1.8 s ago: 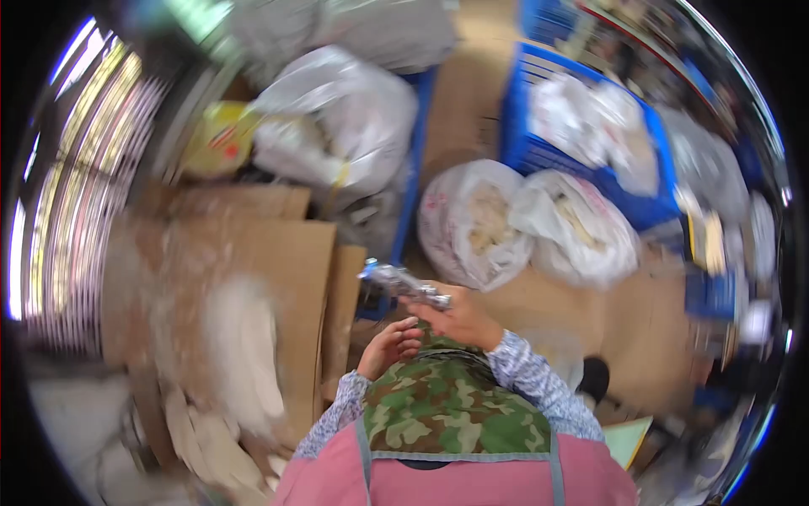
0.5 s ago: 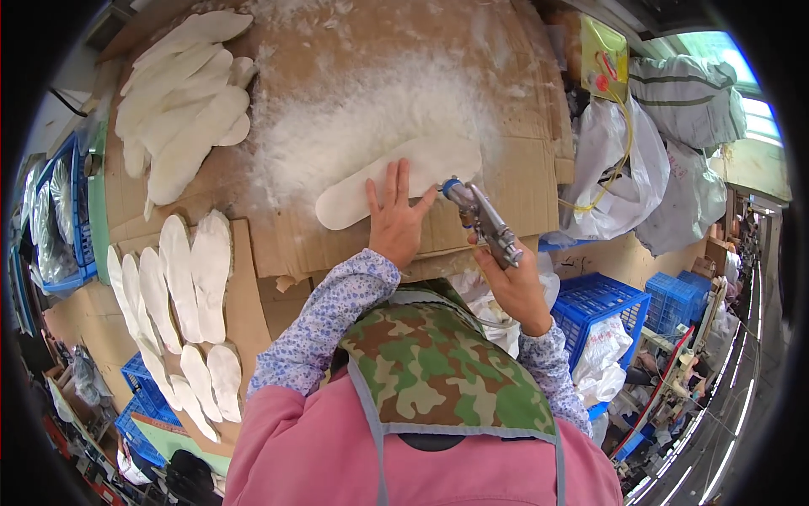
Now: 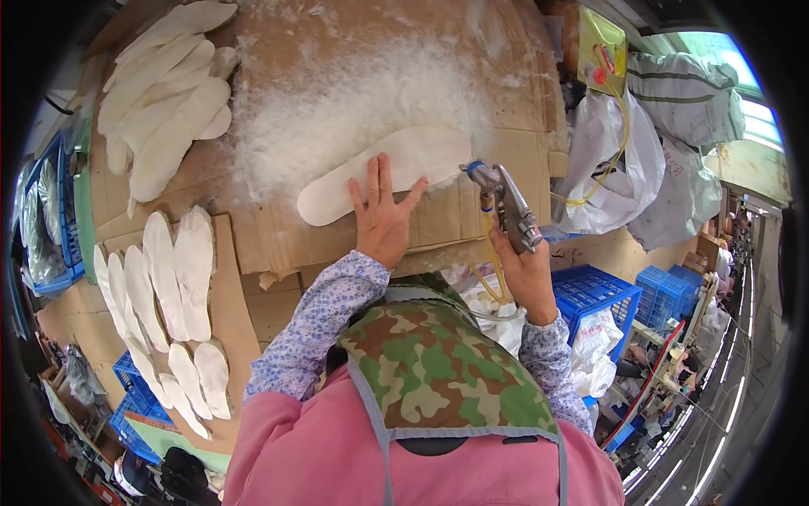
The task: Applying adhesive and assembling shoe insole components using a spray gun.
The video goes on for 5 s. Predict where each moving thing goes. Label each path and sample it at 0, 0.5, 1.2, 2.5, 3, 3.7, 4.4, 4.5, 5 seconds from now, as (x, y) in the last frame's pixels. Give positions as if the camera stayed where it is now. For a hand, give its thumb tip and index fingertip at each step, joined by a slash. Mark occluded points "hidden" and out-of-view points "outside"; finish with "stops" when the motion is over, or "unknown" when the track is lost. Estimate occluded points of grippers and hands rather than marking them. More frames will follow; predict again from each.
metal spray gun with blue nozzle: (508, 202) (505, 199) (450, 208) (407, 215) (492, 186) (448, 209) (566, 166) (555, 169) (450, 214)
white insole: (383, 167) (383, 167) (383, 167) (383, 167) (383, 167) (385, 162) (379, 172) (308, 235) (246, 327)
left hand: (392, 210)/(422, 180) (392, 213)/(422, 182) (359, 236)/(373, 200) (335, 255)/(337, 217) (333, 257)/(334, 221) (309, 209)/(299, 188) (310, 256)/(298, 213) (264, 324)/(242, 283) (258, 395)/(245, 384)
right hand: (495, 232)/(500, 219) (492, 229)/(498, 216) (447, 237)/(450, 225) (409, 243)/(412, 226) (478, 214)/(484, 203) (444, 245)/(443, 224) (548, 196)/(542, 178) (540, 194)/(531, 182) (444, 247)/(433, 224)

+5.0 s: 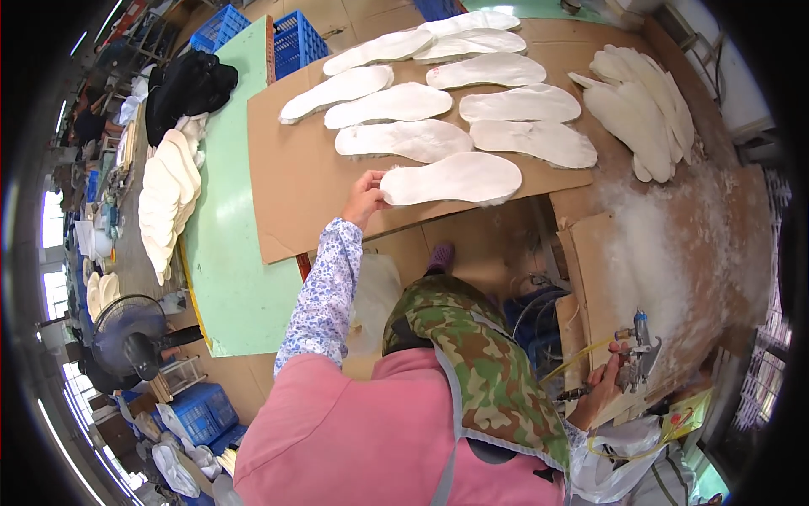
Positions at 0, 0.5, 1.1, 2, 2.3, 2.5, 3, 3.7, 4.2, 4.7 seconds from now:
metal spray gun with blue nozzle: (640, 352) (631, 305) (634, 262) (619, 333) (612, 336) (609, 336) (607, 347) (623, 358) (609, 394) (600, 419)
white insole: (453, 180) (456, 181) (449, 175) (465, 183) (473, 188) (479, 187) (498, 176) stops
white insole: (627, 126) (627, 126) (627, 126) (627, 126) (627, 126) (627, 126) (627, 126) (645, 124) (692, 182) (643, 322)
left hand: (383, 193)/(389, 177) (393, 189)/(393, 172) (500, 173)/(495, 148) (497, 202)/(504, 194) (510, 207)/(521, 197) (516, 209)/(526, 201) (518, 221)/(525, 198) (635, 121)/(649, 120) (700, 171)/(713, 183) (652, 291)/(650, 293)
right hand: (616, 356)/(624, 344) (603, 321)/(611, 301) (610, 267)/(609, 257) (597, 344)/(608, 332) (590, 344)/(602, 332) (587, 344)/(599, 333) (585, 353)/(597, 343) (607, 361)/(613, 354) (591, 393)/(599, 388) (585, 415)/(594, 410)

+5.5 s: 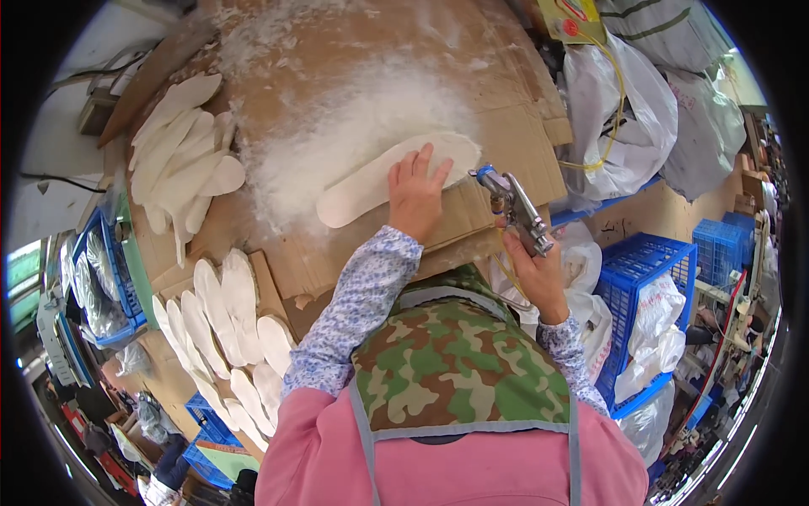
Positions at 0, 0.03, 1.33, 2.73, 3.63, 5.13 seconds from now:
metal spray gun with blue nozzle: (516, 207) (517, 209) (487, 208) (460, 202) (375, 232) (510, 185)
left hand: (433, 188)/(444, 169) (434, 185)/(445, 164) (421, 201)/(438, 181) (388, 227)/(401, 193) (347, 256)/(348, 230) (331, 220)/(316, 204)
right hand: (508, 238)/(507, 220) (509, 239)/(508, 221) (487, 236)/(489, 214) (460, 229)/(462, 216) (385, 257)/(386, 241) (497, 211)/(503, 196)

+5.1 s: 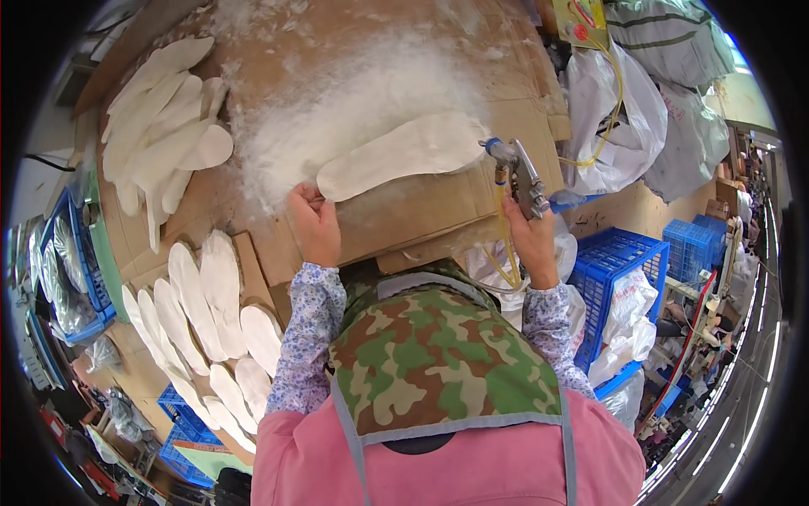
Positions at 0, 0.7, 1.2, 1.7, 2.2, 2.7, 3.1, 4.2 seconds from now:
metal spray gun with blue nozzle: (520, 175) (505, 179) (572, 159) (486, 153) (355, 258) (348, 267) (320, 294) (303, 291)
white insole: (402, 152) (405, 150) (399, 141) outside outside (227, 480) (242, 452) (246, 464)
left hand: (327, 200)/(310, 182) (321, 187)/(310, 165) (339, 182)/(315, 139) (251, 486)/(222, 473) outside (241, 482)/(234, 482) (275, 458)/(272, 457) (221, 432)/(216, 439)
right hand: (506, 200)/(511, 185) (503, 208)/(505, 197) (566, 181)/(559, 166) (493, 185)/(475, 162) (374, 279)/(359, 260) (370, 291)/(360, 274) (342, 314)/(332, 296) (326, 315)/(326, 289)

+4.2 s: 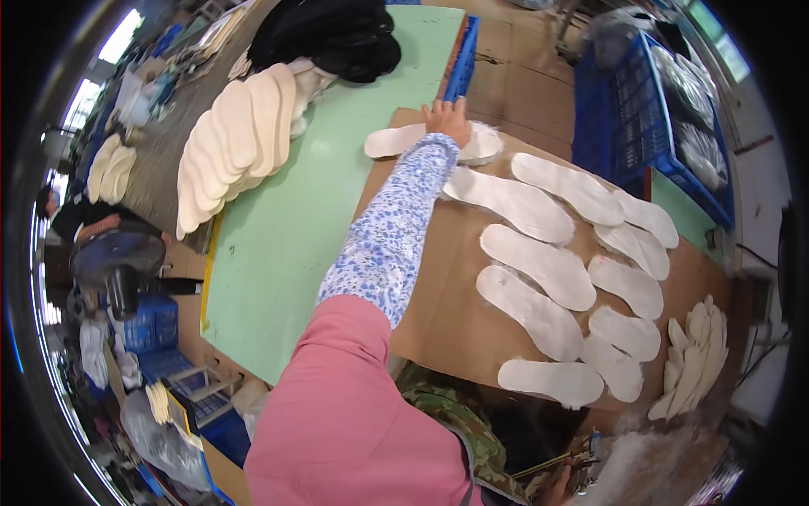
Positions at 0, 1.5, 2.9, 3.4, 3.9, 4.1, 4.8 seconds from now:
metal spray gun with blue nozzle: (587, 462) outside outside outside outside outside outside
white insole: (427, 140) (595, 370) hidden hidden hidden hidden hidden
white insole with red stamp: (677, 405) (677, 405) (580, 498) (577, 492) (579, 482) (575, 477) (569, 476)
left hand: (468, 123)/(460, 101) (573, 462)/(572, 462) (600, 496)/(605, 492) (585, 486)/(596, 496) outside outside (560, 492)/(573, 496)
right hand: (565, 467)/(569, 461) outside outside outside outside outside outside

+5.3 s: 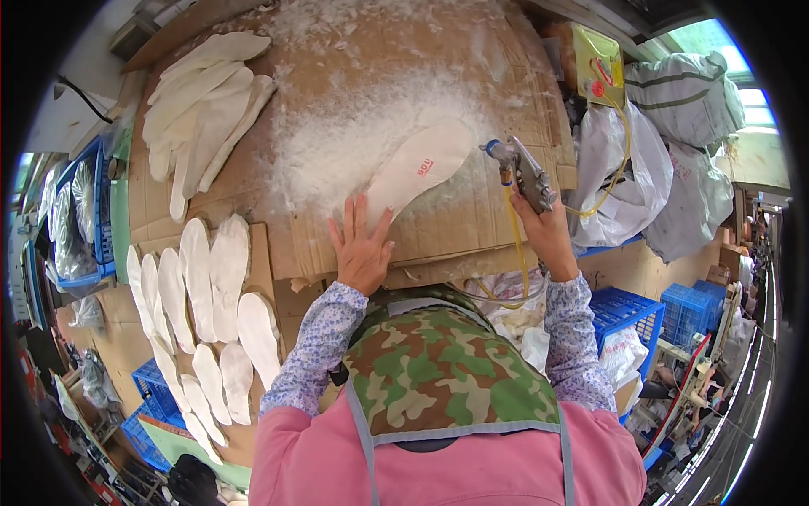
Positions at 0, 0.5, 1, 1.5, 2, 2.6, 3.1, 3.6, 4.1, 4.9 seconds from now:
metal spray gun with blue nozzle: (523, 171) (501, 182) (448, 220) (422, 249) (452, 213) (500, 168) (495, 198) (570, 179) (553, 196) (394, 240)
white insole with red stamp: (416, 170) (416, 170) (416, 170) (416, 170) (416, 170) (408, 176) (400, 179) (429, 143) (362, 145) (211, 487)
left hand: (386, 244)/(389, 211) (367, 270)/(367, 238) (366, 271)/(365, 240) (367, 273)/(366, 241) (365, 272)/(366, 242) (352, 247)/(346, 229) (346, 230)/(331, 211) (407, 182)/(404, 150) (273, 276)/(266, 220) outside/(189, 492)
right hand: (516, 197)/(518, 185) (494, 208)/(498, 198) (450, 246)/(454, 237) (431, 272)/(434, 256) (457, 237)/(460, 228) (493, 193)/(496, 186) (491, 220)/(495, 212) (558, 198)/(551, 182) (542, 223)/(537, 202) (403, 267)/(392, 250)

